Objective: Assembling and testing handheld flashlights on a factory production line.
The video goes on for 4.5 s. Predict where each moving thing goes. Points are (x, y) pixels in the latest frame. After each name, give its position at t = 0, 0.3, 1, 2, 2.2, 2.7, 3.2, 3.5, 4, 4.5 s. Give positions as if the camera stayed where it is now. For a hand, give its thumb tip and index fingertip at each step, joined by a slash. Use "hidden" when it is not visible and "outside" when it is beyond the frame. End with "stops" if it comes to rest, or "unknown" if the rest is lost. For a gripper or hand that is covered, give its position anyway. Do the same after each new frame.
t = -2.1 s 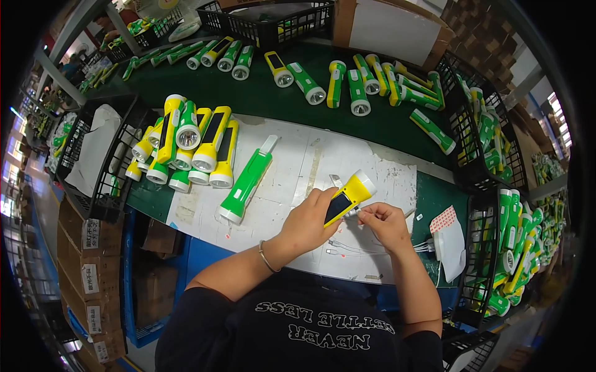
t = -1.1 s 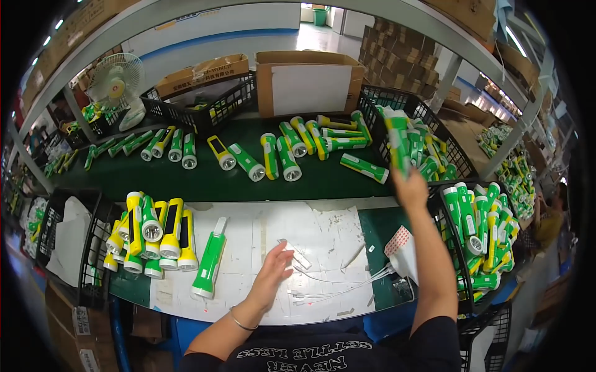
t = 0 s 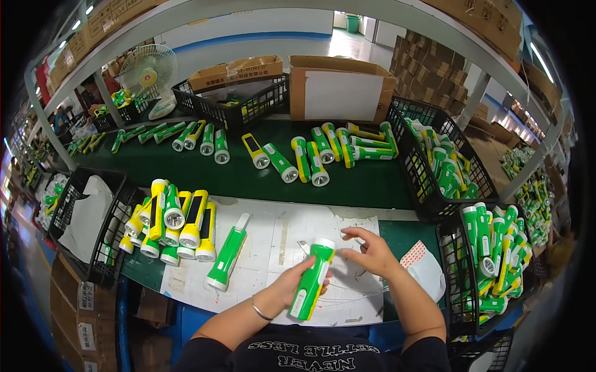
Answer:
green and yellow flashlight: (312, 279) (307, 272) (313, 265) (313, 267) (308, 269) (311, 259) (324, 259) (297, 250) (446, 158) hidden
white multi-head charging cable: (359, 290) (356, 292) (373, 292) (347, 289) (347, 290) (354, 291) (357, 290) (352, 294) stops
left hand: (311, 258)/(328, 265) (305, 253)/(319, 261) (304, 249)/(315, 250) (293, 284)/(296, 263) (277, 289)/(279, 269) (304, 286)/(295, 261) (311, 282)/(304, 255) (309, 269)/(298, 248) (315, 277)/(316, 258) (306, 275)/(307, 261)
right hand: (342, 258)/(340, 236) (333, 284)/(330, 284) (319, 291)/(326, 290) (334, 279)/(332, 248) (341, 282)/(338, 247) (325, 273)/(328, 268) (334, 268)/(334, 269) (322, 288)/(326, 272) (444, 172)/(458, 172) (332, 191)/(335, 174)

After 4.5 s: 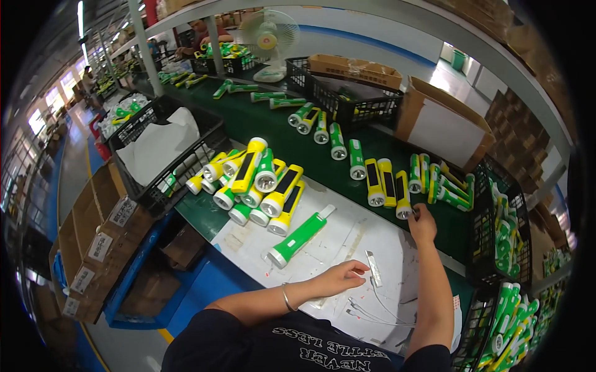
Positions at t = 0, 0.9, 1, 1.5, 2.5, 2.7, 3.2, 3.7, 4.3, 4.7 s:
green and yellow flashlight: (402, 194) (396, 275) (390, 281) (381, 282) (374, 265) (376, 272) (379, 275) (376, 272) (376, 263) (387, 268)
white multi-head charging cable: (386, 312) (386, 312) (386, 312) (397, 317) (402, 316) (397, 315) (398, 309) (396, 308) (396, 309) (402, 308)
left hand: (362, 283)/(367, 271) (384, 283)/(387, 265) (382, 277)/(384, 274) (374, 265)/(378, 274) (361, 245)/(375, 261) (375, 265)/(375, 264) (336, 284)/(344, 267) (332, 282)/(339, 266) (360, 287)/(358, 266) (367, 291)/(367, 267)
right hand: (409, 217)/(417, 203) (406, 255)/(401, 251) (403, 265)/(402, 255) (381, 303)/(376, 304) (349, 309)/(365, 313) (376, 283)/(388, 293) (393, 301)/(404, 270) (392, 300)/(403, 269) (382, 285)/(385, 282) (387, 284)/(384, 285)

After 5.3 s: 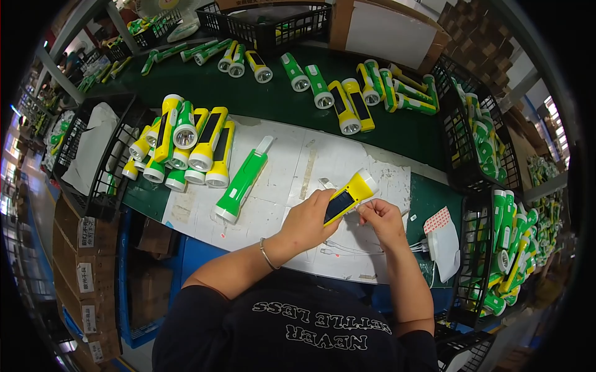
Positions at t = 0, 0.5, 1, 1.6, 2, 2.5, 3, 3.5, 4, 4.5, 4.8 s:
green and yellow flashlight: (347, 198) (395, 151) hidden hidden hidden hidden hidden hidden hidden hidden hidden
green and yellow flashlight: (359, 104) (359, 104) (359, 104) (340, 191) (336, 210) (340, 215) (352, 238) (345, 248) (344, 250) (353, 246) (351, 247)
left hand: (337, 220)/(333, 194) (341, 213)/(336, 175) (333, 208)/(334, 187) (330, 174)/(347, 174) (333, 186)/(345, 194) (338, 193)/(351, 202) (352, 202)/(363, 208) (363, 204)/(365, 200) (351, 197)/(363, 203) (352, 217)/(361, 219) (352, 222)/(360, 225)
right hand: (359, 210)/(358, 213) (401, 190)/(398, 192) (396, 125)/(408, 112) (350, 228)/(333, 225) (368, 229)/(361, 226) (345, 244)/(341, 243) (332, 260)/(324, 255) (319, 269)/(314, 272) (320, 271)/(316, 266) (331, 262)/(322, 260) (327, 262)/(321, 260)

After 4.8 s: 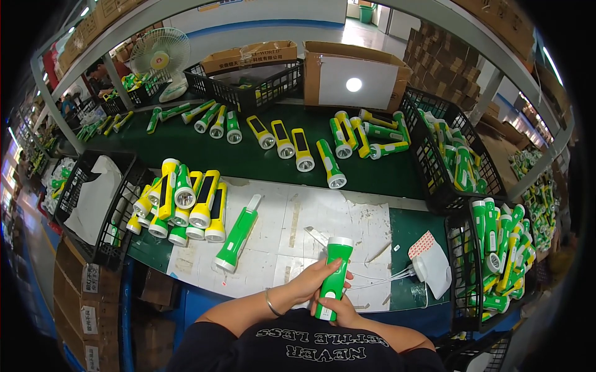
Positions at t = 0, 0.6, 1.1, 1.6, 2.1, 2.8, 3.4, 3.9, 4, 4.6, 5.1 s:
green and yellow flashlight: (333, 278) (325, 252) (317, 246) (320, 257) (325, 248) (317, 242) (330, 241) (331, 240) (319, 229) (453, 146) (441, 141)
white multi-head charging cable: (370, 278) (370, 276) (361, 276) (362, 275) (359, 274) (364, 276) (366, 275) (365, 272) (360, 276) (349, 273) (349, 273)
left hand: (337, 260)/(347, 262) (328, 236)/(331, 234) (294, 218)/(323, 229) (334, 252)/(328, 242) (281, 265)/(285, 246) (316, 267)/(307, 248) (326, 261)/(316, 239) (325, 259)/(317, 237) (322, 251)/(311, 231) outside outside/(445, 361)
right hand: (320, 297)/(315, 297) (339, 272)/(344, 270) (322, 299)/(339, 297) (351, 237)/(363, 241) (364, 256)/(362, 224) (333, 257)/(337, 252) (343, 253)/(344, 257) (342, 253)/(345, 258) (341, 260)/(345, 262) (439, 164)/(443, 160) (439, 152)/(448, 147)

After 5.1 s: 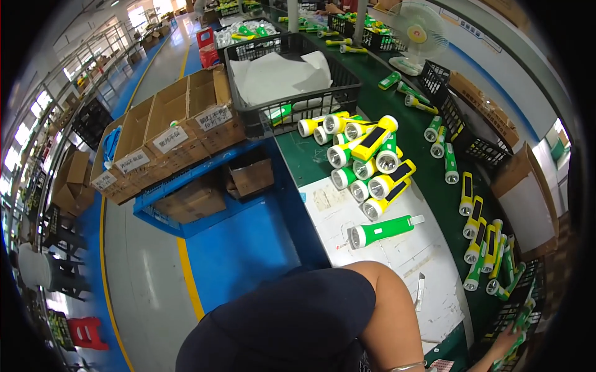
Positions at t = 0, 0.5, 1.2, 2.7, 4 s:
green and yellow flashlight: (476, 267) (476, 267) (482, 275) (411, 321) (426, 304)
white multi-head charging cable: (414, 336) (414, 336) (414, 336) hidden (419, 352)
left hand: outside outside (390, 68)/(371, 53) (423, 298)/(410, 317) (431, 288)/(425, 300)
right hand: (513, 326)/(519, 329) (455, 303)/(461, 301) (472, 289)/(483, 288) (428, 322)/(438, 300) (414, 329)/(411, 328)

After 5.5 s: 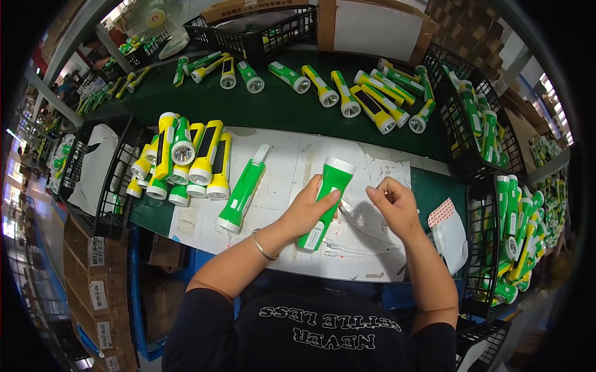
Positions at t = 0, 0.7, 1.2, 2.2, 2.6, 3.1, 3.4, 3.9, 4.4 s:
green and yellow flashlight: (325, 204) (330, 203) (342, 194) (357, 169) (484, 146) (484, 153) (491, 137) (506, 154) (503, 135)
white multi-head charging cable: (380, 237) (369, 239) (379, 237) (418, 243) stops
left hand: (337, 194)/(335, 185) (318, 229)/(319, 203) (338, 221)/(330, 191) (346, 196)/(341, 173) (343, 201)/(343, 175) (343, 199)/(344, 181) (338, 204)/(342, 189) (333, 197)/(335, 183) (332, 194)/(335, 181)
right hand: (364, 199)/(378, 200) (356, 216)/(365, 183) (357, 208)/(361, 211) (358, 210)/(358, 205) (480, 153)/(463, 161) (482, 158)/(464, 166) (488, 129)/(477, 138) (500, 137)/(484, 136) (465, 108)/(474, 110)

